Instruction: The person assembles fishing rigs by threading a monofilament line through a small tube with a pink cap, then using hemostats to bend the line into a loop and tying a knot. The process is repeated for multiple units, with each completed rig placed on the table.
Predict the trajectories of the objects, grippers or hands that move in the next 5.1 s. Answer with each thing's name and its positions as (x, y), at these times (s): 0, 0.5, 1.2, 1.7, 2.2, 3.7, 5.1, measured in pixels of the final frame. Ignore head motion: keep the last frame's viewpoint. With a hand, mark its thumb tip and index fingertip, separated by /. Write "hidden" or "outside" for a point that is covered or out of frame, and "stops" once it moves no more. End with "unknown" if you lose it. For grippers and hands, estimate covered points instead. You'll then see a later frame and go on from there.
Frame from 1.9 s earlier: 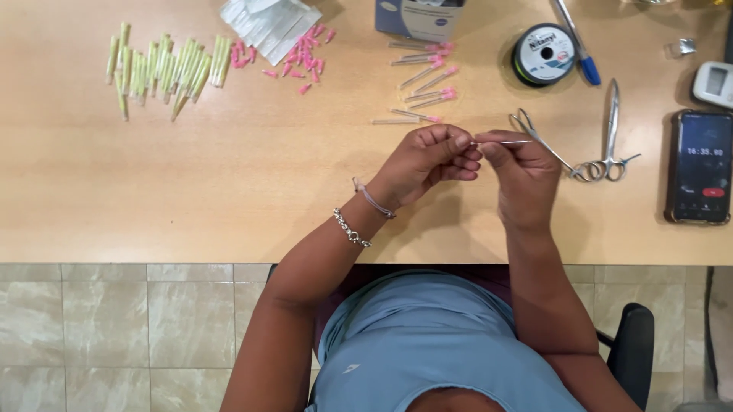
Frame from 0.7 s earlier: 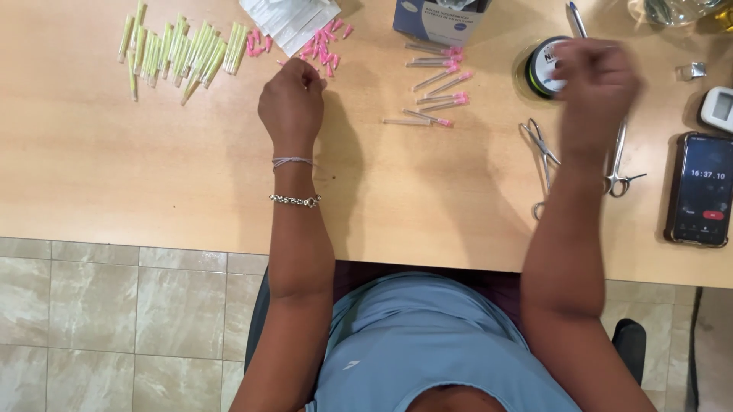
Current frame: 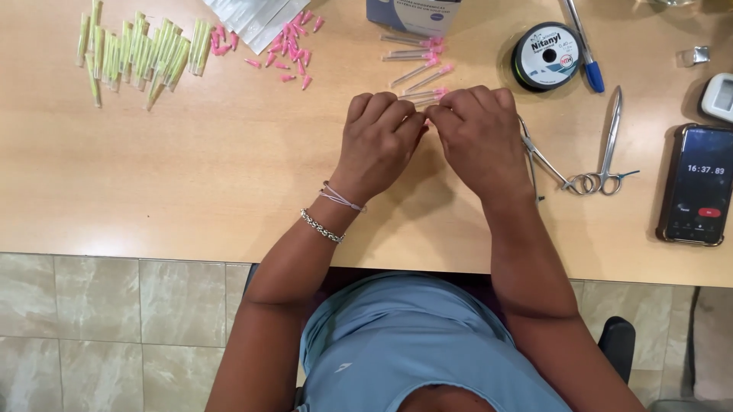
thin metal needle tube: (414, 106) (425, 110) (432, 139) (432, 141) (435, 147) (432, 144) (498, 143)
left hand: (426, 115)/(419, 120) (419, 121)/(420, 114) (432, 140)/(435, 135) (431, 140)/(438, 135) (435, 147)/(442, 141) (431, 144)/(436, 140) (496, 123)/(491, 123)
right hand: (439, 110)/(438, 115) (440, 112)/(448, 110) (457, 101)/(455, 107) (446, 112)/(447, 116) (461, 97)/(459, 103) (445, 115)/(449, 119) (608, 180)/(627, 175)

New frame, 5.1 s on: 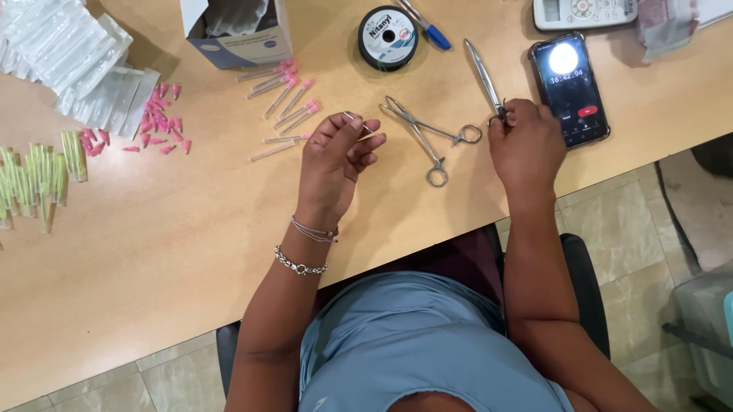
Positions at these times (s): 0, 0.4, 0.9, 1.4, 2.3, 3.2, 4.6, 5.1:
steel scissors with a teal tie: (490, 92) (492, 88) (433, 194) (391, 176) (509, 110) (475, 88) stops
thin metal needle tube: (369, 136) (359, 142) (361, 137) (361, 137) (360, 141) (328, 152) stops
piece of yellow-green monofilament line: hidden hidden hidden hidden hidden (353, 113) (321, 131) (321, 131)
left hand: (357, 121)/(356, 121) (350, 129)/(350, 127) (346, 130)/(347, 130) (354, 135)/(357, 136) (358, 142)/(357, 140) (325, 146)/(322, 143) (329, 148)/(329, 144) (330, 149)/(329, 145)
right hand: (498, 123)/(510, 112) (503, 121)/(513, 115) (424, 207)/(440, 167) (372, 221)/(405, 194) (489, 155)/(530, 125) (354, 111)/(359, 111) (312, 121)/(318, 125) (313, 118)/(319, 119)

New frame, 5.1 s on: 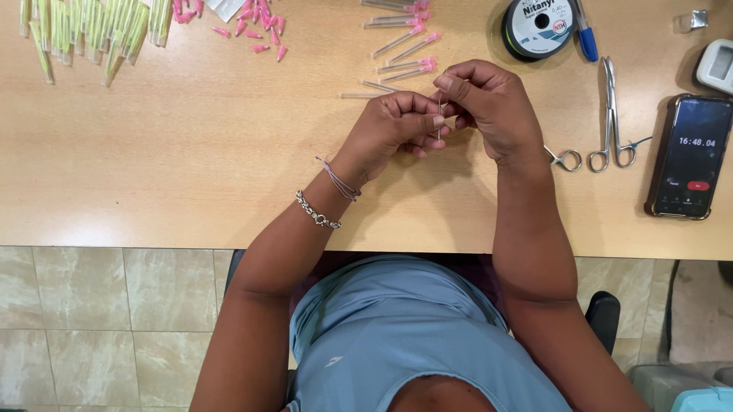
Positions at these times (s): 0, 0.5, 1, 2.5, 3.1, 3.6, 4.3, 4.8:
curved steel hemostat: (553, 156) (553, 156) (553, 156) (511, 169) (469, 154) stops
thin metal needle tube: (440, 121) (439, 110) (447, 108) (449, 124) (460, 136) stops
piece of yellow-green monofilament line: (440, 97) (441, 87) (450, 85) (456, 100) (489, 116) hidden hidden hidden
left hand: (443, 121)/(440, 116) (443, 112)/(441, 108) (449, 111)/(447, 104) (453, 128)/(449, 118) (459, 143)/(460, 130) (454, 141)/(464, 127) stops
right hand: (439, 81)/(441, 84) (599, 346)/(620, 366) (483, 331)/(466, 310) (477, 216)/(488, 189) (506, 202)/(440, 199) (509, 205)/(442, 207) (485, 202)/(444, 211) (467, 195)/(456, 216)

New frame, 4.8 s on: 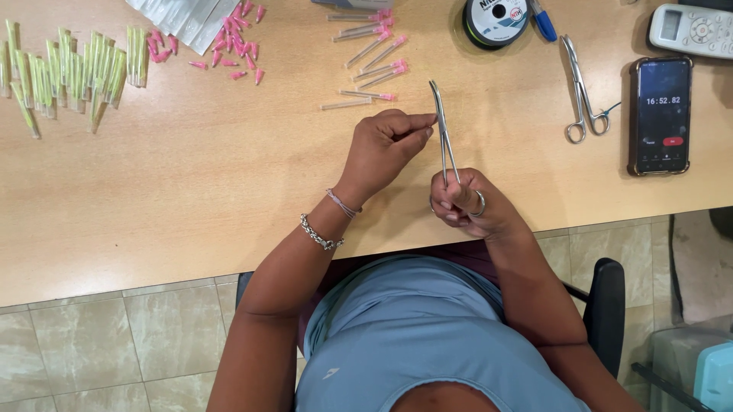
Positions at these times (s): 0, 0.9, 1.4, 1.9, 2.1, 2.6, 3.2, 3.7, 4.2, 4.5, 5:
curved steel hemostat: (446, 145) (448, 163) (444, 147) (439, 145) (439, 144) (446, 150) (441, 146) (440, 145) (440, 145) (442, 143) (462, 181)
thin metal needle tube: (434, 125) (415, 111) (436, 128) (429, 126) (428, 124) (429, 117) (436, 128) (433, 128) (431, 127) (433, 126) (439, 138)
piece of yellow-green monofilament line: hidden (418, 95) (434, 105) (450, 115) (456, 119) (433, 105) (461, 116) (462, 106) (460, 107) (459, 109) (450, 131)
left hand: (428, 132)/(435, 118) (414, 113)/(419, 103) (429, 128)/(435, 122) (426, 130)/(431, 122) (425, 128)/(431, 120) (427, 123)/(428, 114) (432, 130)/(434, 122) (429, 131)/(433, 121) (425, 132)/(431, 123) (427, 128)/(431, 119) (437, 140)/(439, 129)
right hand: (454, 182)/(447, 205) (481, 200)/(426, 215) (491, 176)/(425, 202) (472, 173)/(435, 204) (463, 175)/(440, 206) (484, 175)/(423, 203) (479, 174)/(419, 202) (469, 172)/(426, 204) (461, 173)/(435, 207) (467, 174)/(439, 206) (449, 239)/(462, 228)

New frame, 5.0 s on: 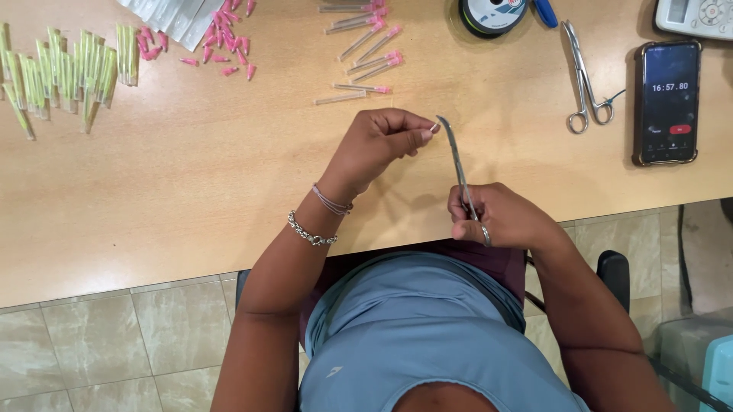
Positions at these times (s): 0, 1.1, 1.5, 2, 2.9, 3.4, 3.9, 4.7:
curved steel hemostat: (459, 174) (456, 167) (455, 165) (455, 168) (454, 169) (527, 127) (528, 98) (533, 94)
thin metal needle tube: (433, 130) (432, 133) (431, 134) (431, 134) (431, 135) (405, 95) (411, 109) (402, 102)
piece of yellow-green monofilament line: (444, 124) (454, 125) (454, 126) (457, 127) (457, 129) (413, 84) (418, 98) (411, 91)
left hand: (431, 133)/(434, 122) (429, 140)/(435, 127) (429, 141)/(434, 128) (430, 141)/(435, 129) (431, 141)/(435, 129) (402, 111)/(409, 87) (409, 119)/(412, 111) (402, 111)/(403, 110)
right hand: (445, 234)/(460, 222) (444, 217)/(467, 216) (440, 216)/(469, 216) (441, 219)/(469, 216) (442, 220)/(468, 215) (517, 182)/(533, 166) (513, 131)/(532, 111) (426, 64)/(420, 83)

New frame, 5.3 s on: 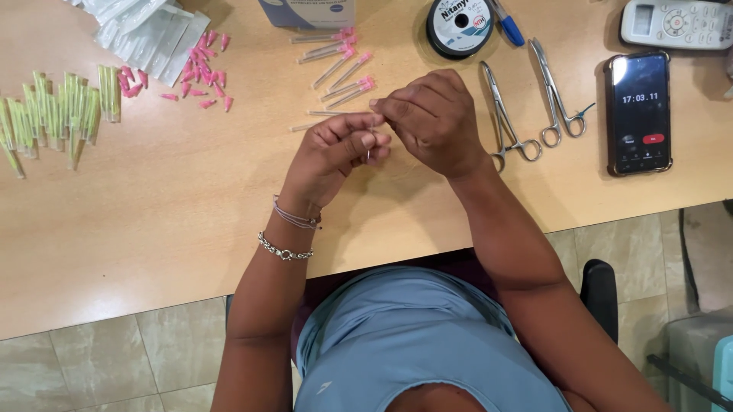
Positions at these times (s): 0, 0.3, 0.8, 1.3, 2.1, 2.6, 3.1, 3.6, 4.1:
thin metal needle tube: (369, 147) (338, 107) (388, 149) (355, 118) (346, 117) (339, 116) (355, 119) (371, 123) (368, 122)
piece of yellow-green monofilament line: (373, 121) (352, 136) (395, 126) (368, 121) (375, 122) (363, 119) (389, 117) (370, 112) (365, 110)
left hand: (370, 138)/(377, 120) (345, 116)/(336, 84) (386, 154)/(391, 125) (356, 124)/(350, 89) (364, 131)/(361, 98) (349, 126)/(347, 87) (384, 145)/(387, 119) (377, 139)/(375, 107) (372, 132)/(369, 102)
right hand: (377, 106)/(378, 108) (360, 133)/(366, 133) (398, 107)/(390, 110) (380, 122)/(375, 121) (386, 117)/(383, 119) (373, 127)/(375, 124) (394, 109)/(391, 110) (388, 107)/(389, 113) (393, 101)/(393, 104)

